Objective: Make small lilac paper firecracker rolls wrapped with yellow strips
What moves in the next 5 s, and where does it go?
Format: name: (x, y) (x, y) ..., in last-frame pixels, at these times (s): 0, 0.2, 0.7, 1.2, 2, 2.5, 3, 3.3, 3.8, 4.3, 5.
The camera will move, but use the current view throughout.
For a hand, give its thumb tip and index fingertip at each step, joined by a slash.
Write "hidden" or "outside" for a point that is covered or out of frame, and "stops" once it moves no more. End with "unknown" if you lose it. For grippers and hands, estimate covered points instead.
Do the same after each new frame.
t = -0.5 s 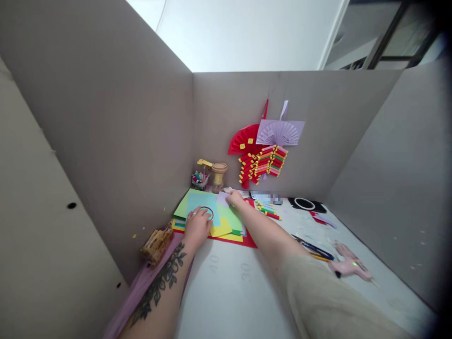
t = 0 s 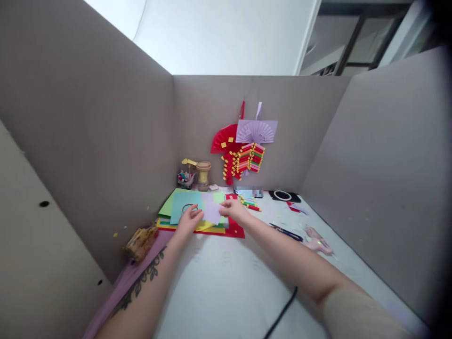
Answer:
lilac paper square: (211, 212) (233, 234) (264, 238) (259, 238) hidden hidden hidden (265, 250) (265, 249) (259, 251) (250, 258)
pink hot glue gun: (318, 246) (318, 246) (318, 246) (317, 240) (339, 242) (343, 246) stops
yellow pencil: (287, 238) (287, 238) (287, 238) (287, 238) (287, 238) (287, 238) (287, 238) (287, 238) (279, 236) (307, 241) (307, 241)
thin dark stick tool: (278, 234) (278, 234) (278, 234) (278, 234) (278, 234) (278, 234) (278, 234) (278, 234) (273, 233) (294, 236) (294, 236)
left hand: (203, 214)/(200, 207) (222, 232)/(219, 228) (246, 231)/(238, 216) (245, 236)/(237, 225) (253, 233)/(305, 242) unknown
right hand: (220, 211)/(219, 209) (238, 233)/(234, 229) (259, 237)/(255, 231) (303, 248)/(301, 241) (333, 252)/(326, 249) (307, 232)/(302, 227) (287, 229)/(285, 229) (289, 227)/(287, 229) (278, 234)/(275, 232) (274, 242)/(265, 239) (254, 273)/(244, 251)

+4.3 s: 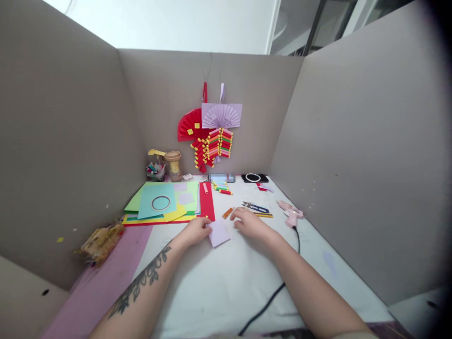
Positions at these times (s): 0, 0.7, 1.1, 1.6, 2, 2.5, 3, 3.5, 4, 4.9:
lilac paper square: (220, 234) (213, 240) stops
thin white tape roll: (160, 202) (161, 204) (161, 203) (175, 202) (150, 205) (168, 209) (174, 207) (173, 210) (165, 201) (162, 200)
small orange cutter: (227, 213) (227, 213) (227, 213) (218, 206) (210, 200) (201, 200) stops
left hand: (210, 231)/(211, 232) (160, 211)/(162, 206) (160, 207)/(161, 207) (176, 202)/(175, 201) (169, 201)/(170, 200) (178, 216)/(179, 216) (180, 202)/(183, 208) (180, 202)/(180, 208) (177, 198)/(173, 197) (174, 197)/(171, 196)
right hand: (238, 223)/(231, 221) (218, 253)/(210, 235) (235, 214)/(236, 220) unknown

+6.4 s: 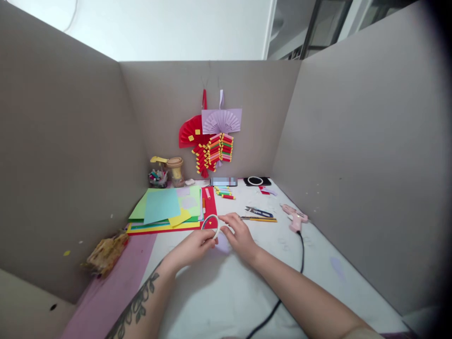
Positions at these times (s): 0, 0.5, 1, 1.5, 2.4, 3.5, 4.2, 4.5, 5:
thin white tape roll: (210, 227) (213, 231) (201, 227) (205, 242) (203, 232) (202, 230) (212, 223) (214, 224) (216, 227)
left hand: (214, 241)/(215, 248) (215, 244)/(216, 251) (208, 239)/(206, 244) (213, 257)/(210, 259) (214, 244)/(211, 248) (214, 241)/(211, 245) (219, 236)/(220, 242) (219, 236)/(222, 241) (220, 241)/(222, 247)
right hand: (224, 227)/(218, 218) (230, 222)/(229, 226) (255, 211)/(249, 205) (250, 207)/(248, 212) (262, 201)/(263, 197) (265, 197)/(262, 197) (260, 203)/(234, 210) (233, 227)/(232, 231) (229, 230)/(224, 218)

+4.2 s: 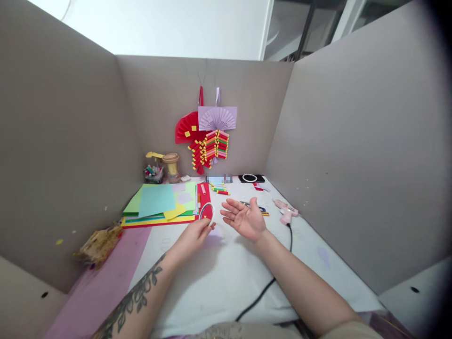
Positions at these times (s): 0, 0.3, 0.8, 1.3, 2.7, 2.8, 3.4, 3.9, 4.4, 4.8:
thin white tape roll: (206, 215) (207, 216) (209, 218) (212, 225) (215, 220) (214, 221) (213, 214) (218, 216) (217, 220) (217, 223)
left hand: (212, 227)/(213, 232) (213, 227)/(216, 231) (213, 231)/(215, 237) (213, 227)/(217, 232) (210, 223)/(212, 228) (210, 223)/(213, 227) (207, 222)/(213, 220) (206, 221)/(212, 220) (211, 226)/(213, 231) (214, 228)/(216, 232)
right hand: (252, 195)/(228, 202) (225, 218)/(225, 222) (222, 221)/(217, 210) (220, 225)/(212, 223) (222, 223)/(214, 210) (221, 224)/(213, 212) (222, 215)/(219, 206) (231, 213)/(224, 212) (226, 218)/(222, 216) (226, 218)/(222, 218)

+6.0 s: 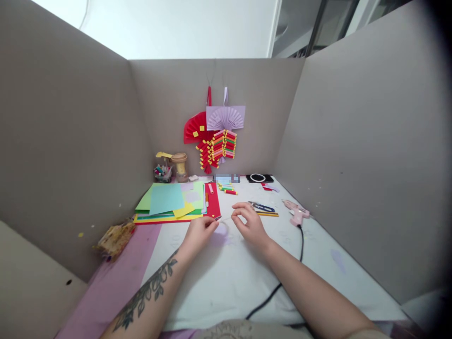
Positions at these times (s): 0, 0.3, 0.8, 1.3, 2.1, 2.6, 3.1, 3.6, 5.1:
lilac paper square: (220, 236) (220, 236) (220, 236) (220, 236) (218, 238) (214, 241) (211, 241) (211, 240) (215, 239)
thin white tape roll: (215, 219) (214, 217) (182, 206) (179, 216) stops
short strip of white tape: hidden (229, 215) hidden hidden (228, 230) (219, 241) stops
left hand: (218, 223)/(219, 227) (216, 222)/(219, 225) (192, 209)/(191, 210) (218, 233)/(215, 225) (209, 233)/(214, 229) (211, 242)/(216, 241) stops
right hand: (235, 216)/(234, 218) (238, 213)/(237, 215) (246, 205)/(246, 208) (239, 212)/(245, 213) (230, 224)/(236, 217) (221, 236)/(226, 227) (222, 238)/(224, 231) (222, 238)/(225, 232) (225, 231)/(223, 229)

